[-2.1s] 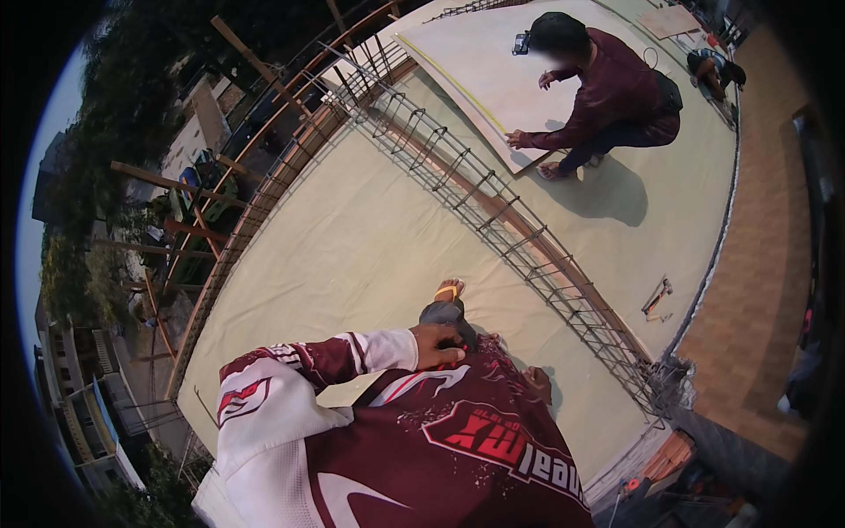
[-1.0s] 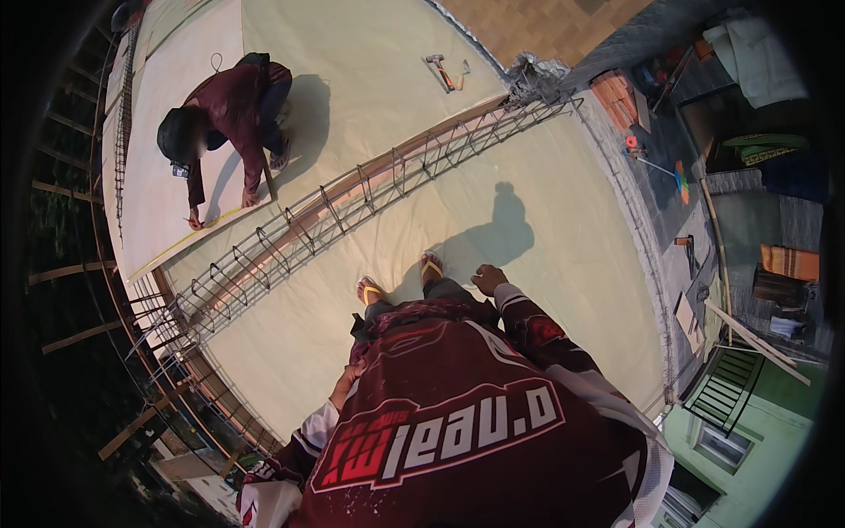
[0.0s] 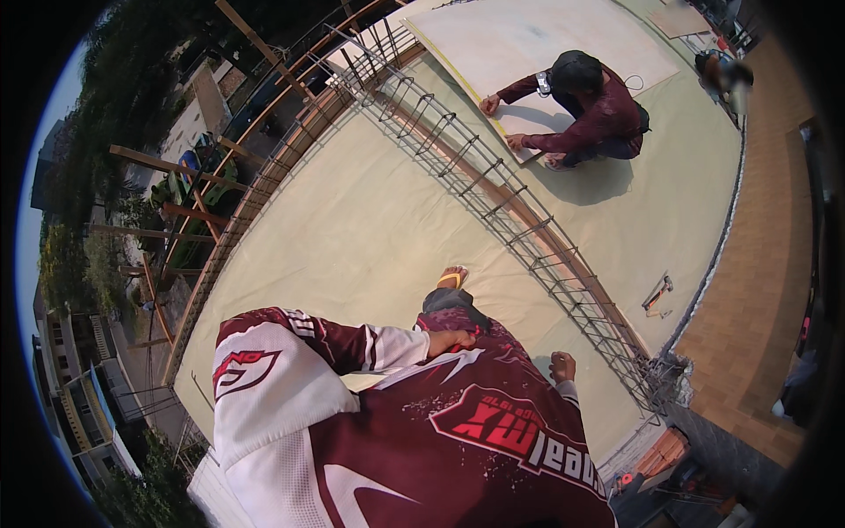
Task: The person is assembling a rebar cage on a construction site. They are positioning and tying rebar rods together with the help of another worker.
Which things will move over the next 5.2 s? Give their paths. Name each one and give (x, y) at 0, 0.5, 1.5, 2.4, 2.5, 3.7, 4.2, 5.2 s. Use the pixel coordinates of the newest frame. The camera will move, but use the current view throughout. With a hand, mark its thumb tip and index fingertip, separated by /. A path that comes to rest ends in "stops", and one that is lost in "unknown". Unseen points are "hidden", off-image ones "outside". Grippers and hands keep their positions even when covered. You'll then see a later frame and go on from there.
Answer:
left hand: (473, 342)/(469, 355) (478, 345)/(477, 356) (466, 343)/(466, 349) (443, 321)/(434, 330) (446, 317)/(437, 327) (439, 299)/(428, 306) (383, 372)/(377, 384) (292, 261)/(294, 277)
right hand: (553, 354)/(553, 354) (545, 361)/(548, 360) (542, 349)/(542, 351) (521, 362)/(523, 365) (521, 363)/(523, 366) (500, 383)/(502, 387) (532, 343)/(536, 344) (455, 268)/(464, 272)

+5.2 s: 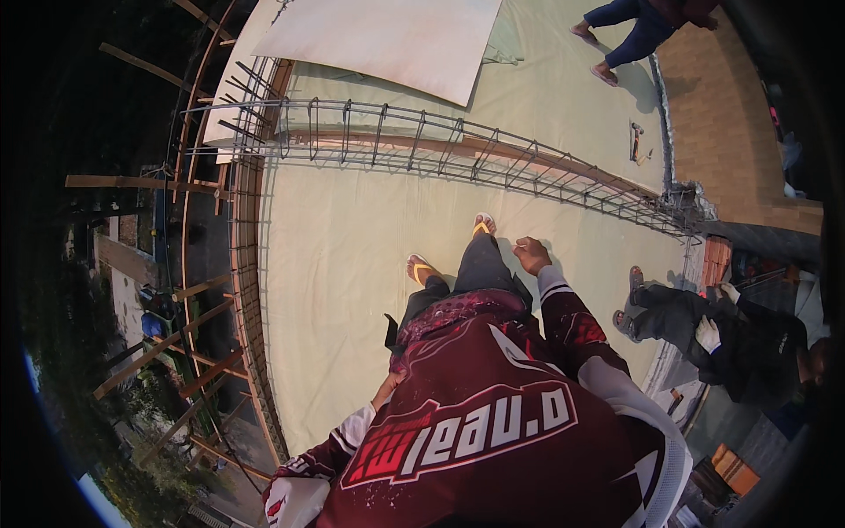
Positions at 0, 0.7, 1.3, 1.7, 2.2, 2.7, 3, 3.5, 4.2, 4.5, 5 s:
long rebar cage: (462, 152) (462, 152) (464, 183) (467, 183) (512, 217) (483, 223) (461, 207) (501, 216) (530, 204) (519, 193) (503, 191)
left hand: (406, 368)/(415, 377) (414, 252)/(396, 247) (442, 136)/(445, 110) (438, 145)/(441, 127) (418, 172)/(422, 154) (426, 183)/(430, 165) (463, 180)/(470, 161) (541, 206)/(549, 189) (598, 217)/(601, 208) (595, 203)/(593, 199) (568, 196)/(568, 193)
right hand: (513, 248)/(519, 244) (556, 198)/(554, 203) (572, 170)/(562, 170) (575, 177)/(568, 179) (560, 197)/(556, 204) (574, 207)/(572, 215) (608, 218)/(606, 224) (651, 253)/(649, 260) (631, 213)/(638, 200) (609, 231)/(612, 197) (585, 225)/(589, 201)

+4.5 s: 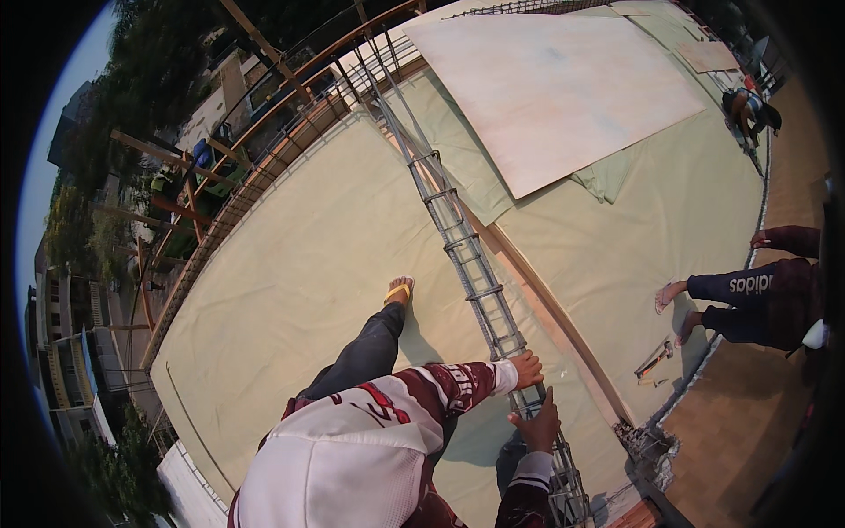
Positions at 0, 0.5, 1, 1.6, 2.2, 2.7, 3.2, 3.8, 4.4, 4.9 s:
long rebar cage: (491, 314) (477, 291) (470, 280) (445, 240) (425, 191) (437, 205) (401, 139) (388, 114) (396, 115) (380, 118)
left hand: (532, 380)/(534, 375) (514, 350)/(518, 348) (498, 334)/(506, 331) (428, 229)/(424, 209) (394, 130)/(386, 145) (401, 134)/(398, 146) (396, 140)/(395, 149) (394, 145)/(394, 147) (383, 133)/(390, 141) (368, 98)/(368, 106)
right hand: (511, 418)/(553, 389) (498, 391)/(528, 372) (484, 372)/(514, 357) (491, 359)/(511, 358) (508, 355)/(523, 357) (393, 264)/(417, 253) (281, 154)/(285, 158) (263, 116)/(265, 122) (385, 108)/(388, 119) (382, 106)/(384, 115)

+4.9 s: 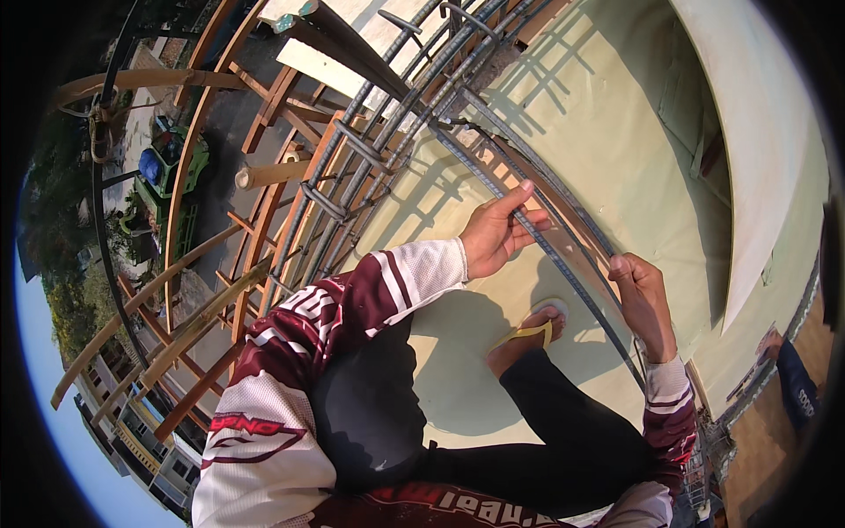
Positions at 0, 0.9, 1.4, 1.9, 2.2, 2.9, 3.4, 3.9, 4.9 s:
long rebar cage: (631, 337) (615, 267) (626, 371) (632, 387) (627, 375) (627, 378) (607, 341) (610, 335) (651, 353)
left hand: (528, 180)/(530, 209) (531, 169)/(544, 190) (519, 178)/(537, 190) (515, 178)/(529, 203) (511, 181)/(527, 202) (554, 193)/(559, 206) (514, 129)/(527, 114) (507, 146)/(509, 117) (480, 176)/(495, 136)
right hand: (615, 255)/(617, 285) (650, 251)/(653, 274) (629, 273)/(630, 286) (634, 276)/(634, 284) (625, 272)/(635, 291) (579, 287)/(575, 274) (584, 296)/(591, 297) (594, 228)/(597, 246) (565, 201)/(559, 196)

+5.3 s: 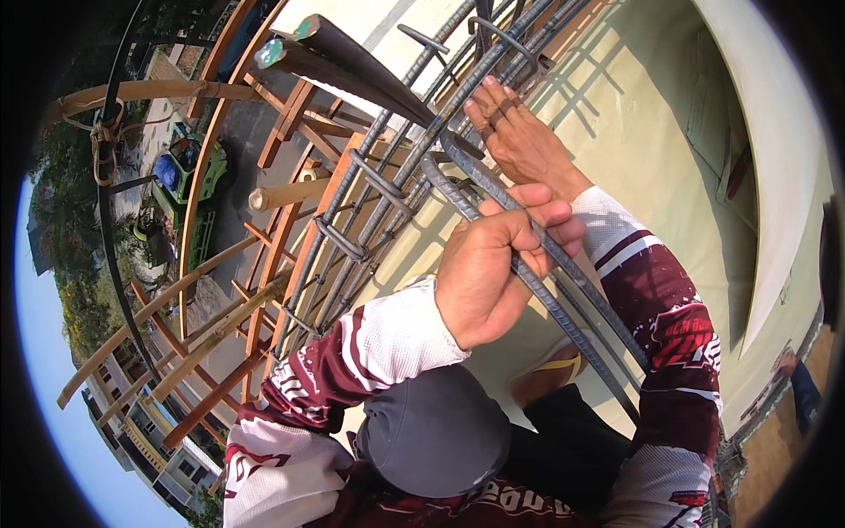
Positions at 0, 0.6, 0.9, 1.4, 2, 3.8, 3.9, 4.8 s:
long rebar cage: (621, 356) (628, 358) (613, 378) (637, 385) (661, 363) (636, 349) (636, 352) (625, 350)
left hand: (538, 238)/(543, 189) (564, 207)/(567, 184) (562, 202)/(571, 182) (523, 266)/(528, 216) (551, 228)/(566, 205) (506, 235)/(510, 210) (509, 234)/(513, 208) (539, 220)/(541, 193)
right hand: (490, 133)/(472, 98) (526, 136)/(529, 102) (613, 244)/(588, 244) (595, 295)/(606, 261) (610, 276)/(621, 245) (567, 272)/(590, 241) (566, 272)/(589, 241) (559, 263)/(579, 235)

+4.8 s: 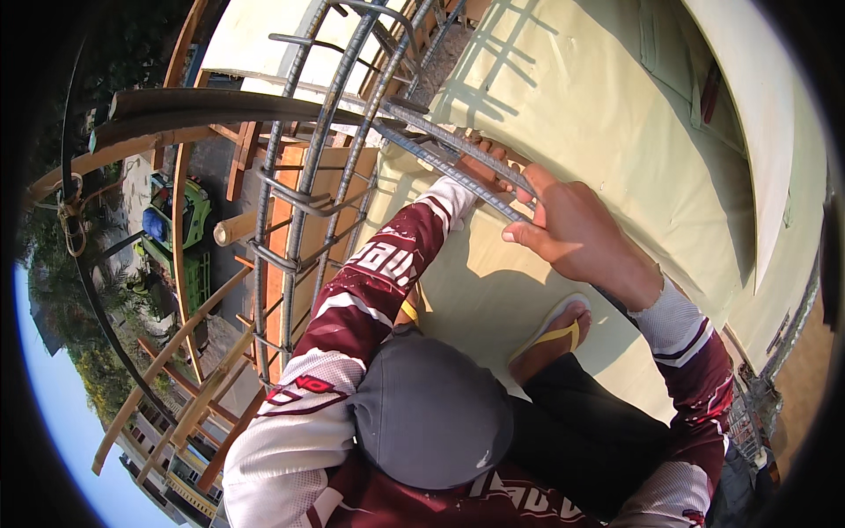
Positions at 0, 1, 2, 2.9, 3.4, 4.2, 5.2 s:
long rebar cage: (621, 310) (656, 336) (702, 377) (700, 382) (669, 358) (613, 331) (605, 348)
left hand: (504, 189)/(500, 161) (478, 293)/(468, 272) (439, 197)/(453, 171) (433, 205)/(441, 176) (434, 209)/(441, 195) (421, 229)/(430, 219) (403, 203)/(409, 195)
right hand: (511, 230)/(530, 194) (499, 227)/(516, 187) (579, 218)/(573, 232) (689, 430)/(722, 400) (633, 235)/(640, 226) (573, 222)/(573, 203) (552, 207)/(559, 203)

